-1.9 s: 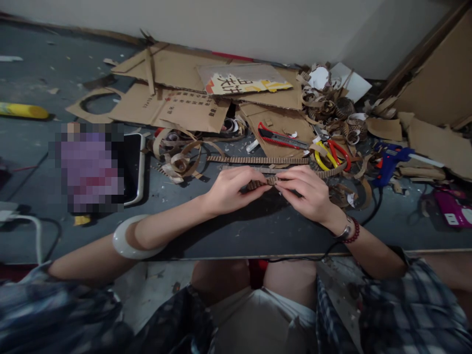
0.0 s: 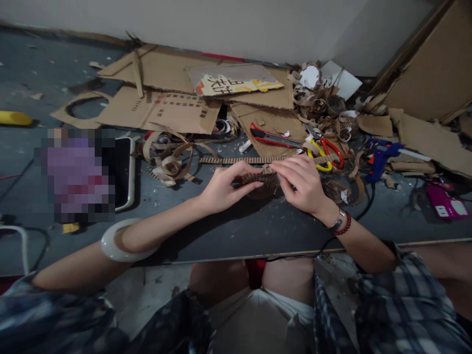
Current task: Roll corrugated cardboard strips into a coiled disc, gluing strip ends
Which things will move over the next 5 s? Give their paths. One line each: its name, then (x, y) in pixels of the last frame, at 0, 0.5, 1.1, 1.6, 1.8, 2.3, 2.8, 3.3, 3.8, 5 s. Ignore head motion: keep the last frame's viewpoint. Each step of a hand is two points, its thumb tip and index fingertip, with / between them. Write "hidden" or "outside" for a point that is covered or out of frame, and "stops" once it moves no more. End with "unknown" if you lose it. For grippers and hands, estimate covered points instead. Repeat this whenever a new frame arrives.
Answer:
coiled cardboard disc: (260, 186) (260, 191) (261, 192) (261, 193) (262, 193) (261, 190) (258, 178) (259, 181) (258, 181) (256, 172)
left hand: (261, 186)/(260, 174) (262, 190)/(260, 178) (263, 190)/(262, 180) (263, 191)/(262, 180) (264, 193)/(263, 176) (262, 190)/(257, 169) (254, 182)/(256, 162) (250, 187)/(262, 170) (259, 191)/(265, 173) (260, 185)/(261, 166)
right hand: (282, 177)/(268, 169) (283, 179)/(267, 170) (279, 178)/(269, 176) (277, 177)/(271, 179) (278, 178)/(271, 179) (283, 182)/(273, 174) (271, 179)/(272, 169) (272, 178)/(271, 168) (274, 175)/(271, 164) (271, 183)/(276, 182)

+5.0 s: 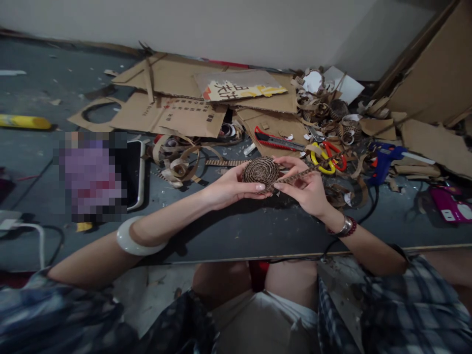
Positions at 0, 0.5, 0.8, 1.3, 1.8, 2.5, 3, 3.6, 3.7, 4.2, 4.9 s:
coiled cardboard disc: (261, 174) (260, 176) (259, 177) (262, 205) (268, 183) (266, 189) (267, 216) (268, 181) (266, 179) (273, 196) (269, 187)
left hand: (264, 186)/(266, 167) (264, 194)/(268, 168) (267, 198)/(268, 169) (260, 230)/(281, 193) (271, 203)/(272, 178) (272, 212)/(273, 185) (261, 246)/(287, 207) (274, 205)/(272, 182) (273, 204)/(271, 179) (264, 220)/(275, 191) (266, 211)/(270, 190)
right hand: (276, 184)/(280, 184) (279, 188)/(283, 180) (277, 191)/(282, 186) (280, 223)/(262, 178) (275, 209)/(278, 168) (287, 194)/(292, 184) (290, 236)/(259, 197) (274, 208)/(277, 164) (279, 205)/(277, 164) (285, 225)/(270, 175) (283, 213)/(274, 164)

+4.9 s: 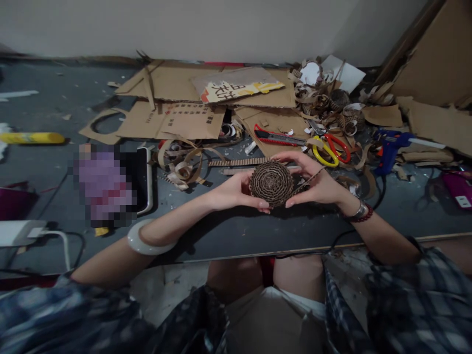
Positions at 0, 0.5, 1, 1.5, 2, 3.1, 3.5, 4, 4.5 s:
coiled cardboard disc: (271, 184) (276, 173) (269, 176) (275, 173) (271, 184) (268, 173) stops
corrugated cardboard strip: (242, 171) (242, 171) (242, 171) (242, 171) (242, 171) (242, 171) (290, 169) (308, 161) (300, 167)
left hand: (270, 208)/(273, 187) (265, 190)/(270, 170) (271, 201)/(271, 183) (268, 194)/(270, 173) (268, 207)/(273, 187) (261, 176)/(264, 172) stops
right hand: (287, 209)/(275, 160) (280, 204)/(286, 154) (282, 204)/(276, 151) (278, 203)/(279, 155) (283, 210)/(271, 159) (300, 151)/(297, 153) (293, 166)/(290, 166) (319, 144)/(311, 145) (287, 196)/(279, 194)

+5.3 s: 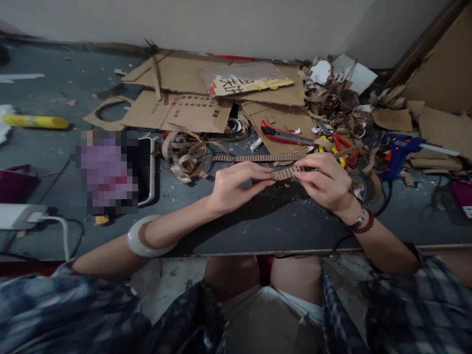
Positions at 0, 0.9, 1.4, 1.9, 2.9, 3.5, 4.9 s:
corrugated cardboard strip: (313, 164) (315, 164) (319, 158) (339, 155) (371, 150) (346, 149) (328, 147)
right hand: (299, 178)/(292, 180) (297, 178)/(287, 179) (312, 165)/(303, 160) unknown

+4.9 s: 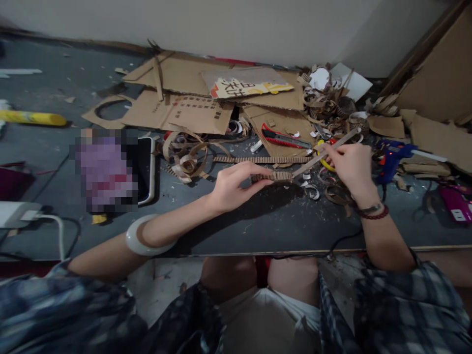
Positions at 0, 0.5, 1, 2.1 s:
blue hot glue gun: (393, 157) (392, 154) (443, 111) (334, 146)
right hand: (325, 144)/(330, 163) (371, 167)/(388, 173) (428, 145)/(430, 133) (328, 164)/(332, 146)

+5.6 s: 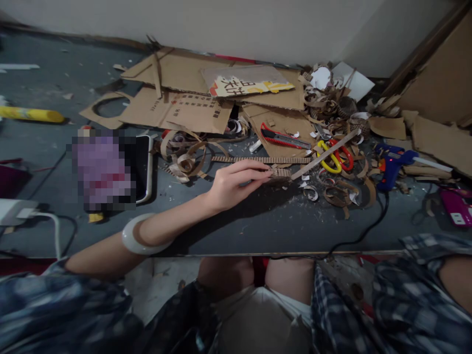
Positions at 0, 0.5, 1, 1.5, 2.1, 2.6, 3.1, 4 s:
corrugated cardboard strip: (327, 153) (327, 153) (327, 153) (328, 143) (329, 130) (342, 151) (319, 159) (338, 158)
left hand: (265, 180)/(270, 179) (265, 180)/(270, 179) (265, 180)/(270, 178) (265, 180)/(271, 179) (268, 181)/(272, 179) (273, 182)/(277, 179) (276, 180)/(279, 178) (277, 182)/(278, 180)

